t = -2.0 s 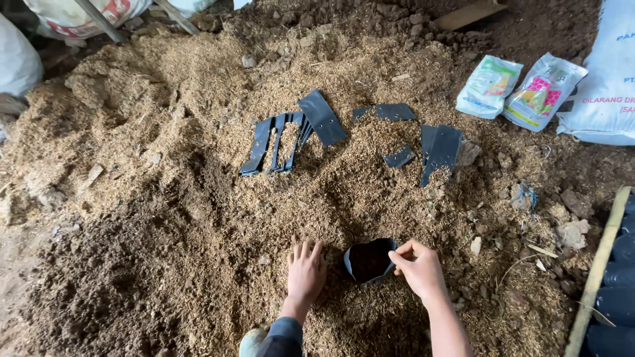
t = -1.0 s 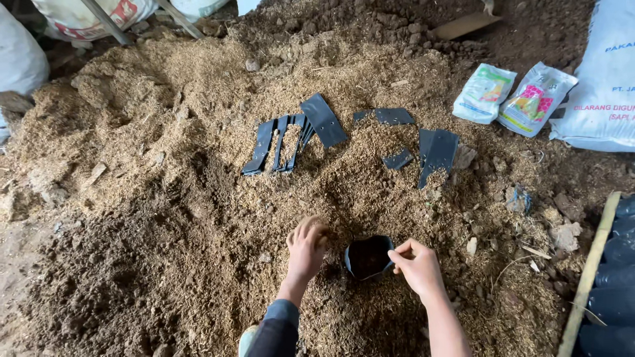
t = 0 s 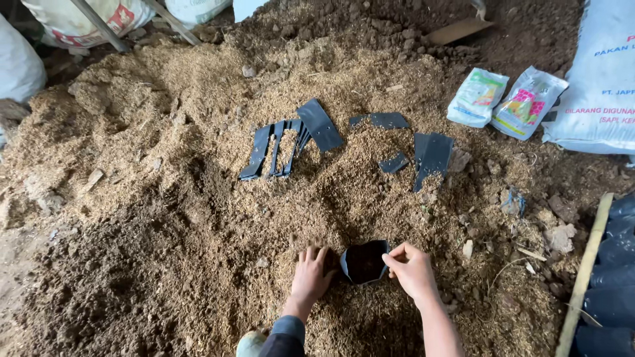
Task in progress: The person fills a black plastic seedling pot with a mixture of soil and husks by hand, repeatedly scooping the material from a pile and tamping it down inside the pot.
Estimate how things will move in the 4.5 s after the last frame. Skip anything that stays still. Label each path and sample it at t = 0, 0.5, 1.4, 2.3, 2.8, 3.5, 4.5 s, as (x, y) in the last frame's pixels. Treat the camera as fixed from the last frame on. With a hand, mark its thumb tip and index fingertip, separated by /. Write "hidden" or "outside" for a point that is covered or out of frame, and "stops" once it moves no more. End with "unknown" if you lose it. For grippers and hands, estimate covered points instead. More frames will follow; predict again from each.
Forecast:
left hand: (335, 271)/(325, 244) (318, 250)/(317, 233) (325, 256)/(327, 252) (327, 249)/(325, 256) (334, 229)/(320, 225) (375, 232)/(373, 240) (386, 239)/(376, 247)

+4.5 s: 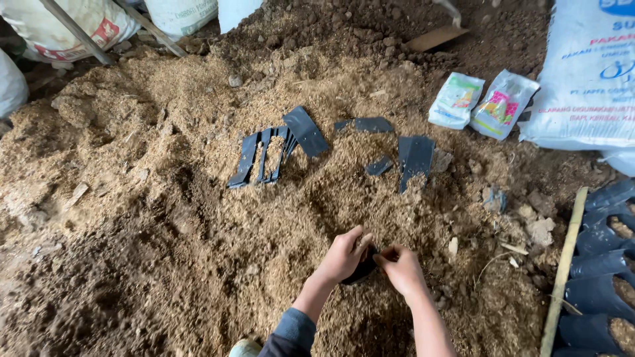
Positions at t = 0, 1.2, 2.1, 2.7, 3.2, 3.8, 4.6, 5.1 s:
left hand: (372, 238)/(362, 246) (320, 232)/(331, 228) (295, 247)/(298, 241) (317, 262)/(300, 246) (299, 256)/(297, 243) (329, 279)/(319, 257) (331, 280)/(319, 252) (324, 262)/(318, 270)

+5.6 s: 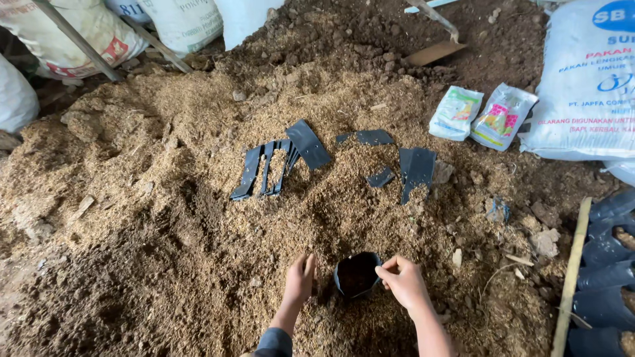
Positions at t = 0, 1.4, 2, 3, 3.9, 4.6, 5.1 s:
left hand: (314, 257)/(315, 261) (370, 252)/(376, 254) (380, 259)/(383, 256) (330, 274)/(314, 246) (333, 293)/(322, 263) (329, 269)/(331, 248) (317, 258)/(315, 253)

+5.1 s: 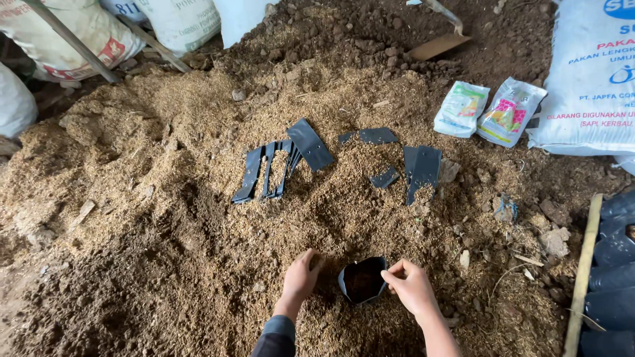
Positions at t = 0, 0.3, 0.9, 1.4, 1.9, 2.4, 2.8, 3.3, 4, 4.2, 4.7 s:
left hand: (321, 262)/(319, 257) (335, 278)/(332, 257) (321, 252)/(319, 264) (335, 237)/(337, 249) (377, 254)/(378, 253) (379, 253)/(380, 260) (382, 259)/(383, 265) (378, 268)/(390, 266) (357, 282)/(340, 270) (337, 278)/(337, 288) (346, 275)/(340, 278)

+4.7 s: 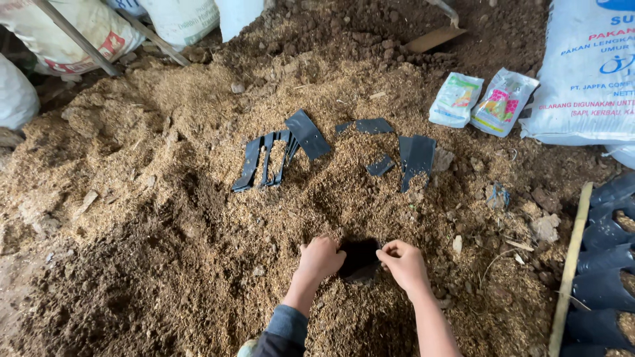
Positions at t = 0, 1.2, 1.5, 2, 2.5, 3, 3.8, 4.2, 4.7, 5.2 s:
black plastic seedling pot: (359, 260) (374, 270) (368, 260) (366, 260) stops
left hand: (341, 258)/(336, 261) (353, 261)/(344, 273) stops
right hand: (377, 255)/(381, 256) (361, 233)/(353, 207) (370, 241)/(360, 224) (387, 214)/(379, 205) (378, 227)/(377, 220) (380, 242)/(378, 244) (390, 201)/(377, 226) (379, 206)/(373, 228) (382, 205)/(379, 228) (359, 223)/(360, 239)

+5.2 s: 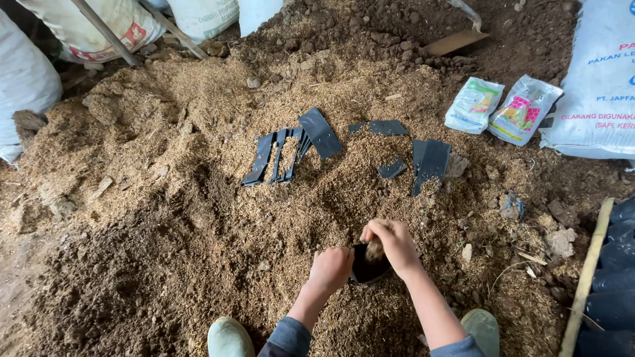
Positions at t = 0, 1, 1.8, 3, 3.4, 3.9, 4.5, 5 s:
left hand: (354, 250)/(348, 271) (352, 253)/(346, 270) (355, 274)/(351, 279) (351, 249)/(352, 266) (353, 248)/(353, 265) (356, 260)/(349, 267) stops
right hand: (369, 227)/(368, 243) (394, 254)/(392, 256) (382, 246)/(386, 252) (397, 255)/(399, 243) (377, 266)/(374, 274) (424, 220)/(419, 235) (393, 208)/(381, 231) (404, 206)/(396, 228)

